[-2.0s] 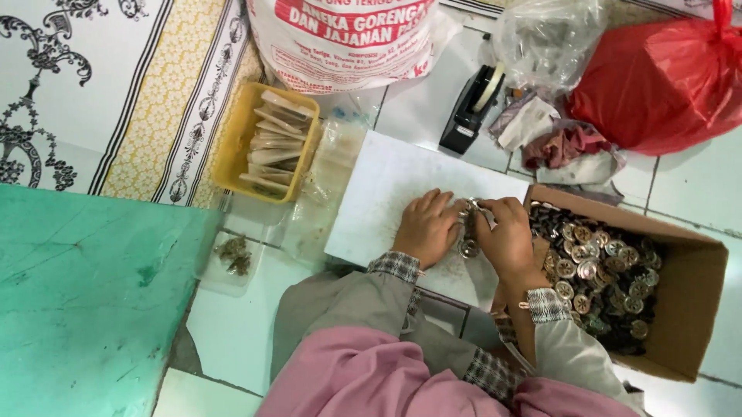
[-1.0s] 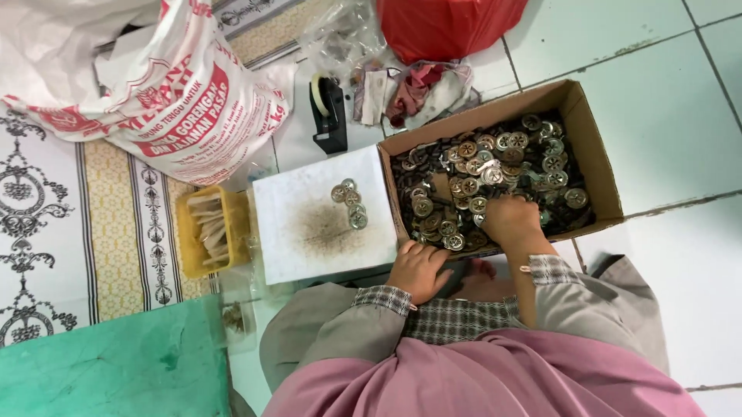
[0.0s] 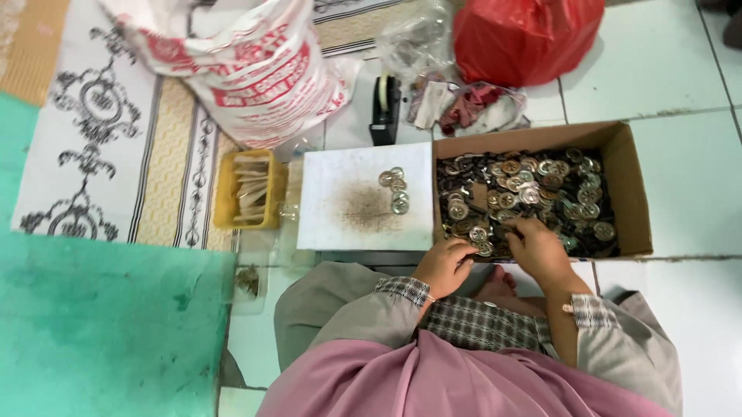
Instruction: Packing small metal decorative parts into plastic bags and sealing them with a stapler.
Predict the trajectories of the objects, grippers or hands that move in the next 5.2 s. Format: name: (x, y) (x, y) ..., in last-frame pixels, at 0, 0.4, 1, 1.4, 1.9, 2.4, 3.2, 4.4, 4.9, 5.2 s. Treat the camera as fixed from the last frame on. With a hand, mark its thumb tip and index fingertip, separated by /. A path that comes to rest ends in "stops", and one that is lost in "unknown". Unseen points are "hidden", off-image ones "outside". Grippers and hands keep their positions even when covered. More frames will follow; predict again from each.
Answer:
round metal ornament: hidden hidden hidden hidden hidden hidden hidden (369, 211) (374, 195) (379, 195)
round metal ornament: hidden (427, 254) (370, 189) (380, 190) (375, 190) (375, 190) (375, 190) (375, 190) hidden hidden
left hand: (470, 260)/(475, 250) (385, 243)/(390, 236) (362, 206)/(363, 193) (370, 209)/(372, 198) (433, 226)/(438, 219) (453, 223)/(458, 219) (458, 225)/(465, 219) (356, 215)/(355, 209) (359, 211)/(360, 200) (370, 213)/(369, 203)
right hand: (507, 237)/(506, 226) (447, 260)/(441, 246) (378, 192)/(371, 182) (387, 199)/(386, 189) (513, 223)/(516, 213) (518, 213)/(525, 204) (499, 227)/(501, 222) (386, 214)/(386, 208) (383, 195)/(381, 187) (385, 199)/(383, 189)

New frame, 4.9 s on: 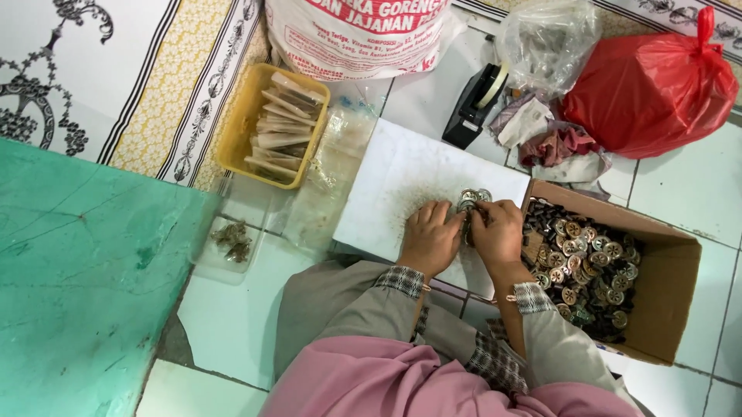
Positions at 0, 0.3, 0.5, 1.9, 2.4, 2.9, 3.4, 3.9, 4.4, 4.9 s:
round metal ornament: hidden hidden hidden hidden (490, 253) (468, 217) (475, 232) stops
left hand: (458, 229)/(462, 215) (463, 232)/(465, 219) (463, 236)/(470, 222) (551, 323)/(550, 316) (463, 261)/(464, 252) (457, 245)/(463, 229) (461, 249)/(468, 229) (545, 315)/(553, 305) (549, 322)/(531, 314) (553, 329)/(555, 313)
right hand: (475, 213)/(478, 203) (474, 217)/(479, 206) (487, 246)/(492, 233) (547, 289)/(545, 283) (500, 258)/(498, 251) (469, 229)/(474, 219) (506, 259)/(510, 246) (570, 311)/(568, 296) (532, 296)/(525, 284) (559, 305)/(555, 295)

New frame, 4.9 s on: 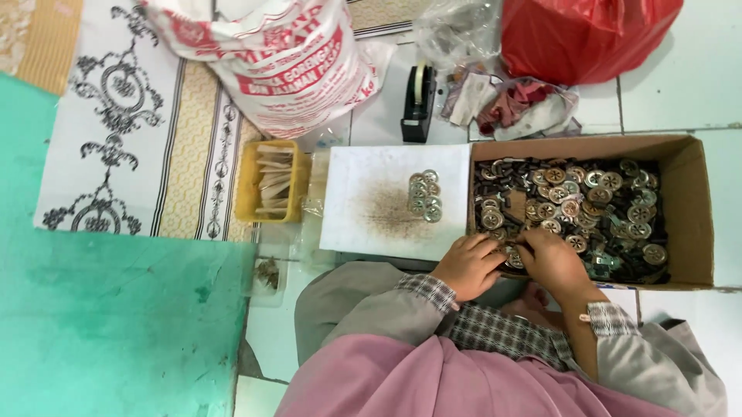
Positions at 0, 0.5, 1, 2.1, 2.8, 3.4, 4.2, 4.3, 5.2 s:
round metal ornament: hidden hidden hidden hidden hidden (497, 257) (420, 223) (420, 221) (418, 236)
round metal ornament: hidden (421, 238) (397, 210) (410, 221) stops
left hand: (499, 270)/(501, 255) (397, 239)/(396, 222) (398, 233)/(403, 218) (473, 269)/(478, 258) (483, 273)/(485, 269) (480, 272)/(486, 268) (424, 250)/(420, 231) (426, 248)/(422, 232) (310, 311)/(304, 294)
right hand: (519, 248)/(517, 240) (438, 239)/(437, 232) (417, 219)/(417, 209) (540, 241)/(541, 229) (511, 262)/(509, 251) (525, 256)/(525, 249) (439, 221)/(439, 214) (440, 219)/(439, 213) (371, 284)/(367, 276)

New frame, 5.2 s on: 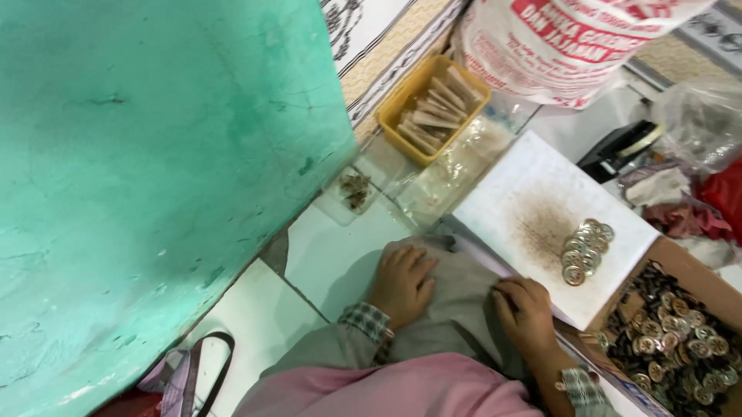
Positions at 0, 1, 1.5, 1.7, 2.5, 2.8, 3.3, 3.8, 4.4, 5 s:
small clear plastic bag: hidden hidden (559, 296) (567, 374) (606, 398) outside outside outside outside (678, 416)
left hand: (430, 279)/(434, 258) (426, 263)/(430, 239) (480, 327)/(477, 284) (560, 381)/(567, 323) (644, 382)/(647, 379) (636, 404)/(632, 400) outside (547, 401)/(560, 395) (559, 376)/(563, 372) (554, 370)/(572, 351)
right hand: (495, 298)/(496, 288) (437, 234)/(437, 226) (585, 343)/(582, 342) (609, 413)/(599, 413) (563, 410)/(557, 406) outside outside outside outside outside

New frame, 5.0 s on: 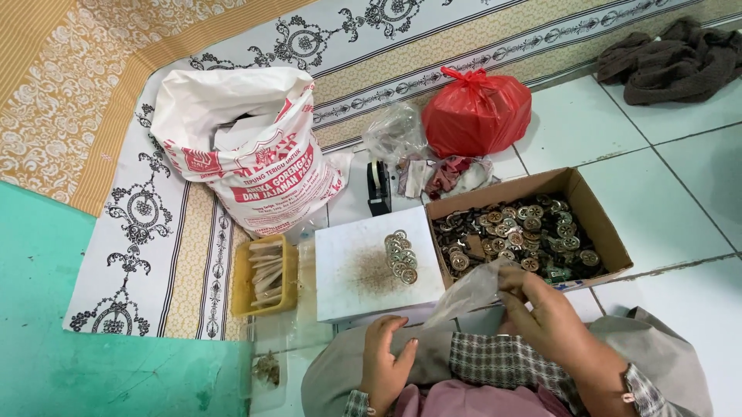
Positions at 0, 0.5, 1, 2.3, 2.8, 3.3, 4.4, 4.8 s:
small clear plastic bag: (470, 292) (451, 326) (453, 329) (408, 355) (335, 333) (311, 344) (333, 339) (318, 333)
round metal ornament: (400, 270) (400, 270) (400, 270) (400, 270) (400, 270) (400, 270) (400, 270) (392, 256)
left hand: (413, 344)/(406, 322) (442, 355)/(438, 329) (439, 355)/(432, 325) (386, 366)/(397, 346) (320, 341)/(327, 319) (292, 358)/(296, 335) (310, 338)/(319, 314) (301, 341)/(306, 316)
right hand: (505, 301)/(503, 290) (469, 366)/(465, 354) (454, 385)/(439, 370) (421, 388)/(412, 380) (426, 277)/(425, 270) (416, 279)/(417, 266) (423, 276)/(421, 271) (401, 267)/(404, 252)

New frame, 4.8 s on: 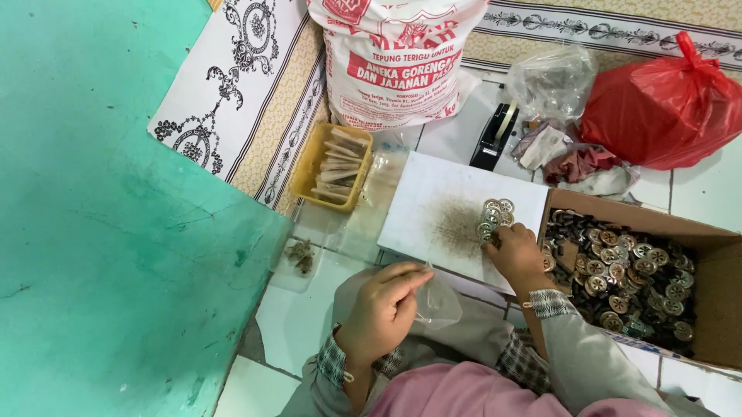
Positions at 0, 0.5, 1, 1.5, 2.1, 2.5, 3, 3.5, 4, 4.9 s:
small clear plastic bag: (436, 299) (456, 300) (490, 340) (459, 317) (460, 312) (489, 323) (463, 310) (454, 294) (473, 304) (438, 291)
round metal ornament: (486, 232) (496, 251) (531, 296) hidden hidden hidden hidden hidden hidden hidden
round metal ornament: (510, 258) (510, 258) (510, 258) (496, 243) (504, 250) (480, 310) hidden hidden hidden hidden
round metal ornament: hidden hidden hidden hidden (503, 236) (503, 236) (503, 236) (503, 236) (477, 288) hidden
left hand: (410, 295)/(431, 275) (432, 292)/(451, 270) (453, 318)/(479, 298) (431, 305)/(454, 283) (433, 298)/(454, 279) (462, 310)/(486, 292) (437, 298)/(457, 279) (428, 290)/(446, 270) (455, 282)/(473, 264) (417, 289)/(430, 264)
right hand: (488, 247)/(498, 233) (507, 261)/(514, 248) (522, 300)/(531, 290) (502, 257)/(511, 248) (507, 257)/(516, 253) (503, 316)/(520, 303) (519, 253)/(523, 245) (504, 241)/(516, 235) (488, 291)/(494, 281) (487, 239)/(503, 232)

